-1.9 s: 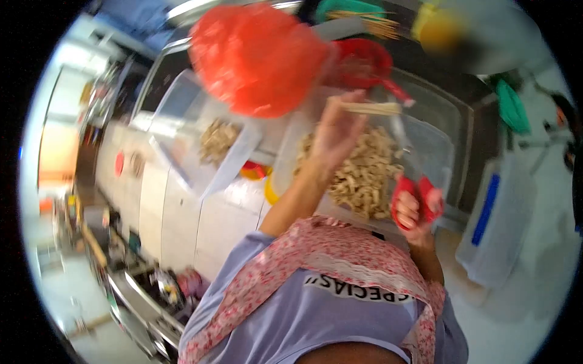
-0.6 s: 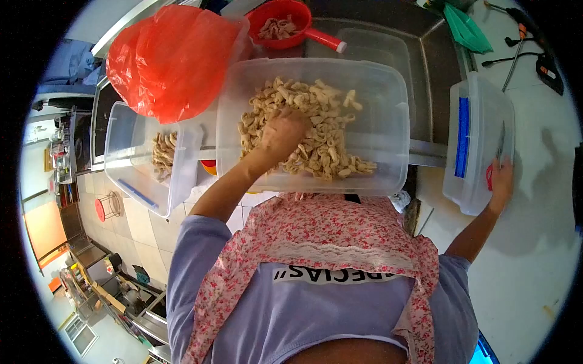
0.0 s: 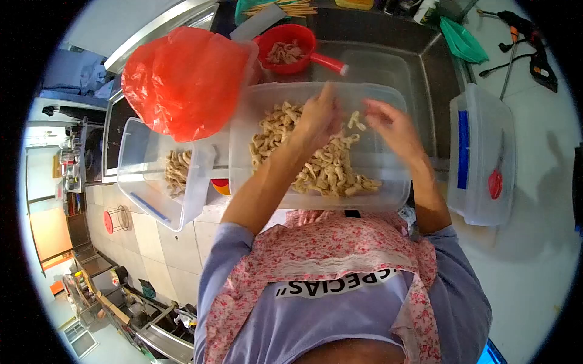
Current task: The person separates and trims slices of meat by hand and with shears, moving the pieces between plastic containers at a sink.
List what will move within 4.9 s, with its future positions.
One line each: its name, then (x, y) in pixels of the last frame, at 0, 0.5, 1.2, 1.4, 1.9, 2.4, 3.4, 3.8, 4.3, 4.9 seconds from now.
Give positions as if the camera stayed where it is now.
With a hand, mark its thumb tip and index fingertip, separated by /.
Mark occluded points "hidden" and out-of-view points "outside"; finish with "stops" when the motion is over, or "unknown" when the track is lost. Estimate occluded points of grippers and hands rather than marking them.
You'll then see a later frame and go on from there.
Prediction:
pale meat strip: hidden hidden (356, 101) (357, 106) (359, 115) (363, 118) (352, 106) (321, 102) (346, 110) (352, 118)
left hand: (332, 83)/(337, 103) (396, 33)/(405, 54) (354, 99)/(353, 95) (358, 108)/(355, 102) (363, 121)/(357, 110) (358, 120)/(356, 115) (350, 104)/(349, 103) (294, 84)/(298, 84) (337, 99)/(340, 106) (348, 106)/(354, 111)
right hand: (368, 119)/(365, 100) (422, 124)/(422, 110) (377, 100)/(377, 89) (370, 108)/(371, 96) (372, 113)/(372, 104) (371, 116)/(371, 104) (371, 111)/(368, 93) (360, 123)/(350, 117) (357, 115)/(350, 90) (351, 103)/(342, 95)

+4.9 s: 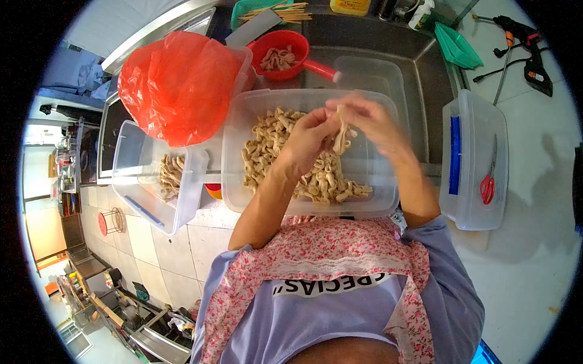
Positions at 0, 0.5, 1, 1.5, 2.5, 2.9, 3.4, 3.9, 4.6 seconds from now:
red-handled kitchen shears: (491, 171) (491, 171) (491, 171) (491, 171) (392, 159) (374, 162) (381, 160) (496, 167) (488, 170)
pale meat strip: (342, 126) (408, 91) (435, 87) (363, 97) (332, 98) (320, 102) (317, 126) hidden hidden
left hand: (338, 114)/(344, 119) (394, 117)/(384, 123) (428, 104)/(417, 103) (361, 91)/(373, 92) (324, 107)/(329, 96) (314, 110)/(319, 100) (304, 128)/(311, 120) (166, 166)/(150, 158) (316, 140)/(318, 135)
right hand: (341, 111)/(332, 103) (420, 73)/(406, 86) (444, 74)/(437, 83) (482, 138)/(488, 132) (436, 186)/(371, 179) (423, 177)/(355, 180) (414, 180)/(373, 169) (491, 179)/(497, 173) (487, 177)/(495, 172)

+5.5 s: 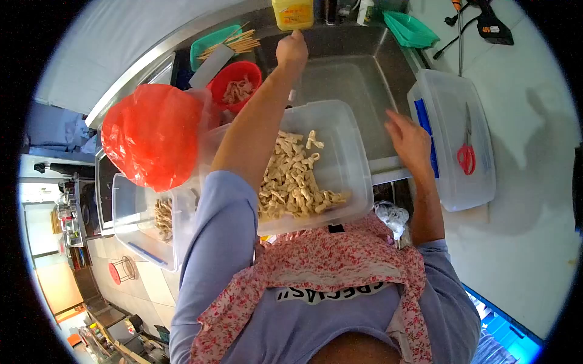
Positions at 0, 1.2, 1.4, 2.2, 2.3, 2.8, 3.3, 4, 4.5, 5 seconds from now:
pale meat strip: (295, 36) (303, 110) (306, 115) (304, 116) (301, 118) (307, 114) (323, 116) (385, 87) (355, 101) (322, 117)
left hand: (297, 32)/(300, 42) (303, 114)/(306, 117) (301, 117)/(296, 110) (287, 119)/(287, 117) (289, 118)/(285, 112) (296, 118)/(299, 112) (315, 129)/(321, 131) (345, 135)/(347, 135) (327, 110)/(347, 117) (316, 113)/(327, 109)
right hand: (391, 127)/(390, 112) (311, 114)/(309, 102) (315, 114)/(314, 106) (320, 110)/(311, 108) (319, 111)/(309, 105) (311, 117)/(310, 101) (330, 104)/(329, 99) (396, 59)/(385, 70) (332, 126)/(331, 115) (464, 151)/(469, 150)

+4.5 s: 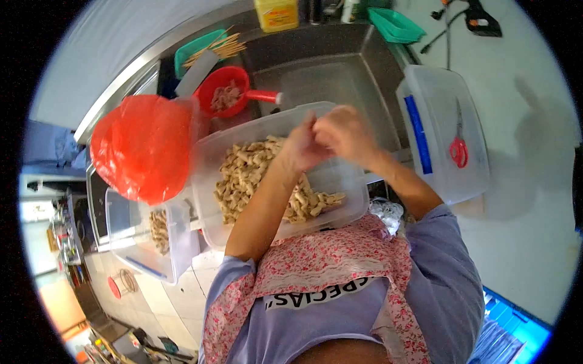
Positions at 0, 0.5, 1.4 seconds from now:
red-handled kitchen shears: (459, 135) (459, 134) (335, 168)
pale meat strip: (346, 102) (313, 121) (271, 117)
left hand: (318, 113)/(338, 119) (307, 117)/(317, 112) (268, 126)/(271, 113)
right hand: (324, 130)/(322, 119) (456, 144)/(461, 144) (389, 177)/(327, 196)

